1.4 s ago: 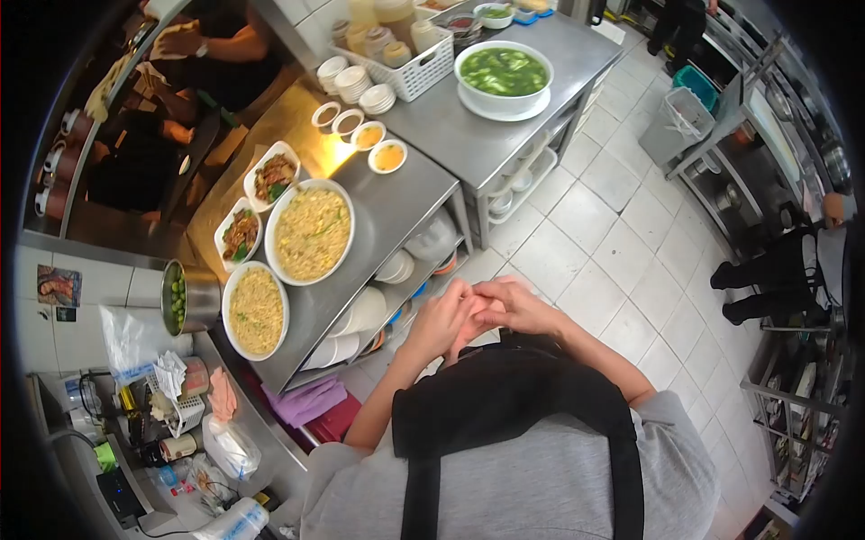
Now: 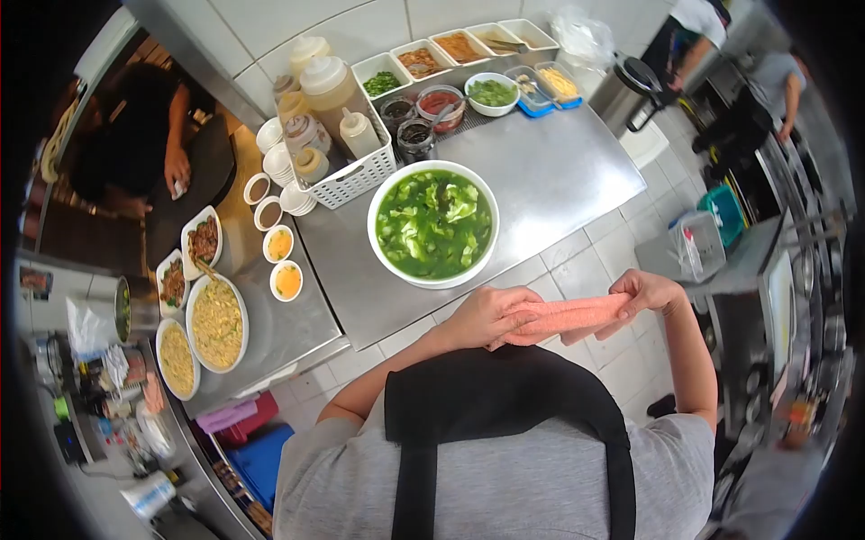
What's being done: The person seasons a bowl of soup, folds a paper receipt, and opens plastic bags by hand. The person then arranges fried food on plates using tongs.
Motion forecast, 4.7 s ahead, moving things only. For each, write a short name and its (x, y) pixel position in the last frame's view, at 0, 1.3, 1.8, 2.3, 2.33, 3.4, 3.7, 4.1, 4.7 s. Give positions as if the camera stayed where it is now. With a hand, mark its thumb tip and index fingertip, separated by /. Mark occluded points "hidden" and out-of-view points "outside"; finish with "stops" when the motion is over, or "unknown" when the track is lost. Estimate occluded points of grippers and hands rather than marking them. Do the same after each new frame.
pink cleaning cloth: (565, 317) (523, 201) (523, 201) (523, 201) (523, 201) (509, 192) (514, 202) (504, 207) (508, 227)
left hand: (535, 313)/(538, 306) (412, 279)/(396, 260) (387, 266)/(384, 248) (389, 263)/(384, 246) (389, 263)/(384, 246) (389, 263)/(369, 234) (388, 265)/(360, 237) (386, 269)/(354, 253) (378, 351)/(354, 341)
right hand: (621, 319)/(617, 312) (463, 180)/(457, 172) (460, 151)/(434, 148) (466, 163)/(446, 174) (469, 165)/(448, 174) (505, 173)/(495, 162) (482, 177)/(469, 178) (513, 207)/(506, 192) (354, 149)/(365, 112)

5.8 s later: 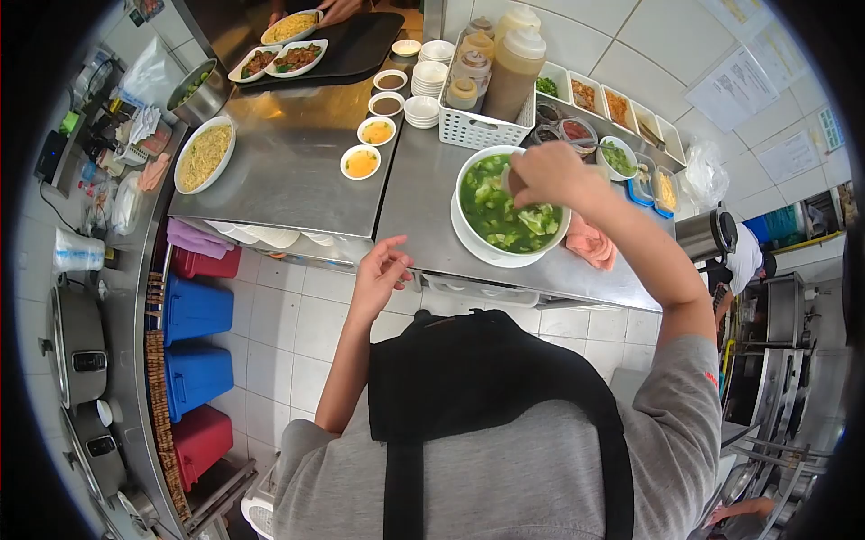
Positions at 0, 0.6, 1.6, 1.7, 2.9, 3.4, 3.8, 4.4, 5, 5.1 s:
white bowl of green soup on a plate: (511, 205) (511, 205) (511, 205) (511, 205) (371, 250) (261, 202) (255, 151) (251, 136) stops
small seasoning squeeze bottle: (518, 180) (597, 205) (510, 101) stops
left hand: (406, 259)/(406, 239) (412, 258)/(413, 240) (438, 223)/(435, 206) (448, 211)/(439, 197) (301, 254)/(317, 239) (207, 214)/(222, 202) (207, 158)/(229, 153) (196, 146)/(215, 141) (170, 168)/(183, 162) (184, 165)/(197, 157)
right hand: (528, 204)/(534, 182) (563, 202)/(571, 185) (595, 258)/(599, 237) (608, 243)/(617, 225) (438, 211)/(409, 216) (301, 154)/(288, 165) (287, 104)/(277, 113) (245, 37)/(278, 28) (472, 223)/(497, 239) (502, 231)/(526, 246)

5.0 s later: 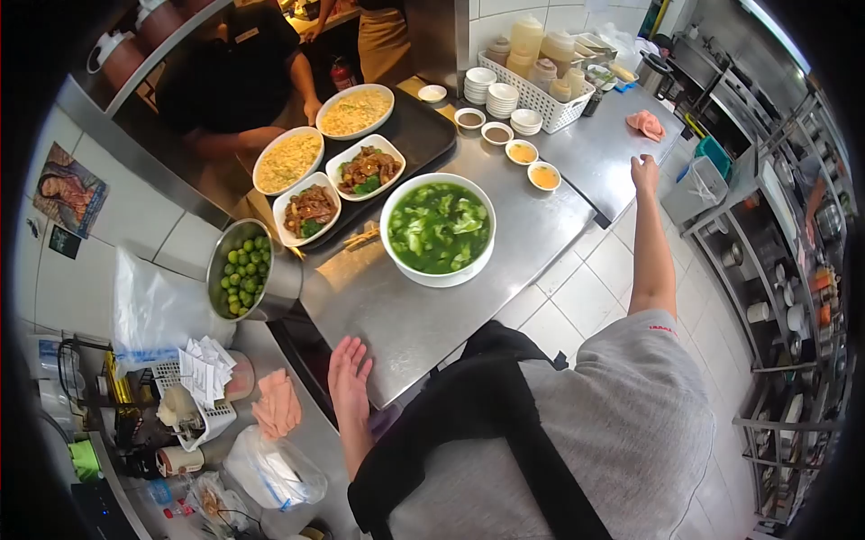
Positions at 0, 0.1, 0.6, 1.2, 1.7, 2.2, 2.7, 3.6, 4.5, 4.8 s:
white bowl of green soup on a plate: (438, 228) (438, 228) (434, 233) (431, 245) (444, 238) stops
pink cleaning cloth: (645, 124) (645, 124) (647, 126) (628, 167) (487, 194) (487, 291) (394, 328) (461, 176) (370, 381) (346, 488)
left hand: (347, 355)/(347, 339) (375, 329)/(370, 312) (423, 285)/(408, 276) (403, 282)/(391, 272) (445, 295)/(392, 267) (444, 291)/(393, 266) (376, 338)/(386, 311) (473, 186)/(468, 193) (379, 399)/(358, 387) (357, 490)/(333, 495)
right hand: (634, 154)/(644, 154) (636, 151)/(644, 149) (630, 112)/(640, 107) (624, 164)/(622, 154) (469, 175)/(461, 171) (490, 274)/(486, 269) (456, 381)/(431, 353) (531, 208)/(516, 198) (402, 409)/(372, 403) (238, 317)/(216, 309)

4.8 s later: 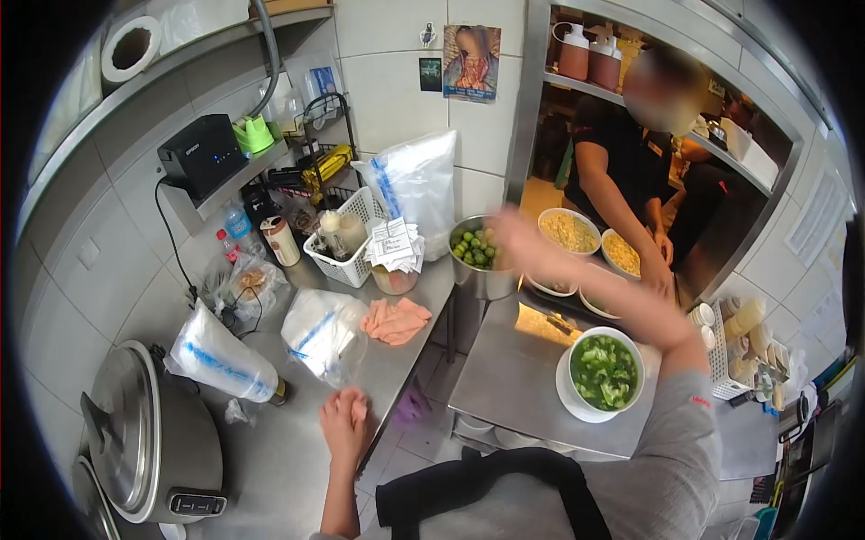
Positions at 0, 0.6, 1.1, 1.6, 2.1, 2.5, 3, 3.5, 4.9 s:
pink cleaning cloth: (347, 406) (334, 428) stops
paper receipt: hidden hidden (450, 375) (494, 378) (496, 376) (495, 377) (493, 378) (494, 377) (498, 368)
left hand: (366, 415)/(351, 395) (386, 394)/(356, 372) (449, 380)/(421, 351) (484, 400)/(484, 370) stops
right hand: (496, 262)/(492, 242) (516, 3)/outside (477, 390)/(475, 373) (511, 394)/(512, 379) (491, 402)/(484, 391) (500, 408)/(496, 393) (514, 403)/(510, 388) (498, 416)/(489, 402) (507, 407)/(500, 394)

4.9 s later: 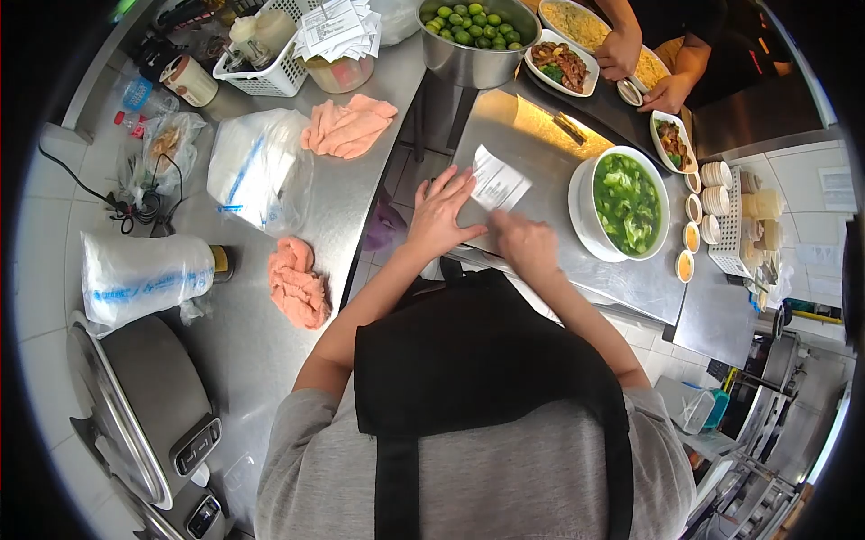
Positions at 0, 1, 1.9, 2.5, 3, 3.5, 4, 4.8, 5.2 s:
pink cleaning cloth: (297, 282) (297, 282) (297, 282) (297, 282) (288, 290) (290, 263) (282, 262) (271, 264) (288, 280)
left hand: (481, 230)/(472, 181) (481, 224)/(473, 176) (367, 207)/(358, 179) (315, 271)/(301, 253) (325, 304)/(304, 284) (308, 298)/(283, 288) (291, 302)/(271, 289) (231, 378)/(200, 339) (289, 519)/(299, 482)

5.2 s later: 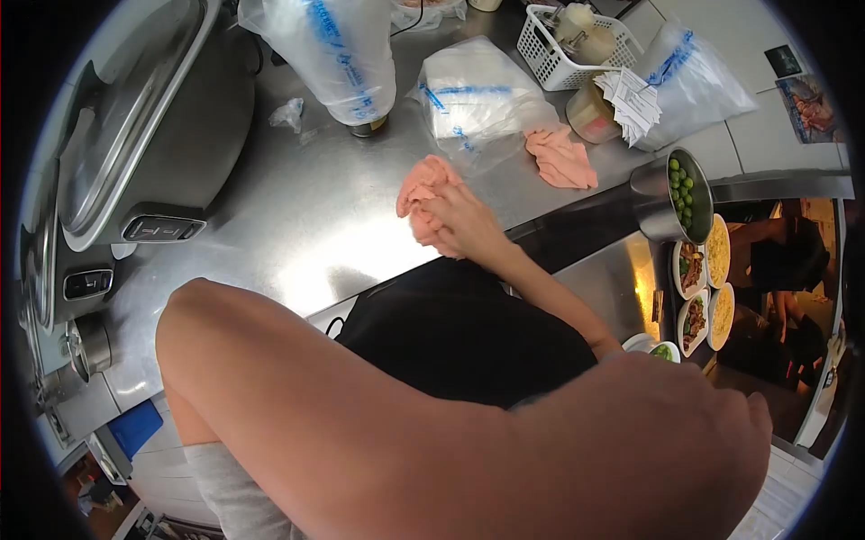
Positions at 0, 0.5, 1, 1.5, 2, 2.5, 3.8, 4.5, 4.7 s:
pink cleaning cloth: (428, 202) (584, 149) (587, 160) stops
clear plastic bag: hidden hidden hidden (519, 103) (578, 103) (385, 190) (297, 215) (350, 171) (367, 152)
left hand: (637, 470)/(693, 431) (351, 217)/(365, 181) (498, 178)/(508, 148) (520, 145)/(528, 119) (526, 148)/(512, 103) (346, 163)/(352, 133) (293, 153)/(283, 144) (340, 137)/(325, 133) (302, 104)/(300, 132)
right hand: (435, 227)/(426, 205) (588, 173)/(594, 147) (511, 127)/(511, 123) (525, 104)/(523, 102) (636, 77)/(633, 77) (426, 142)/(419, 94) (317, 152)/(328, 135) (390, 75)/(395, 79) (410, 35)/(420, 54)

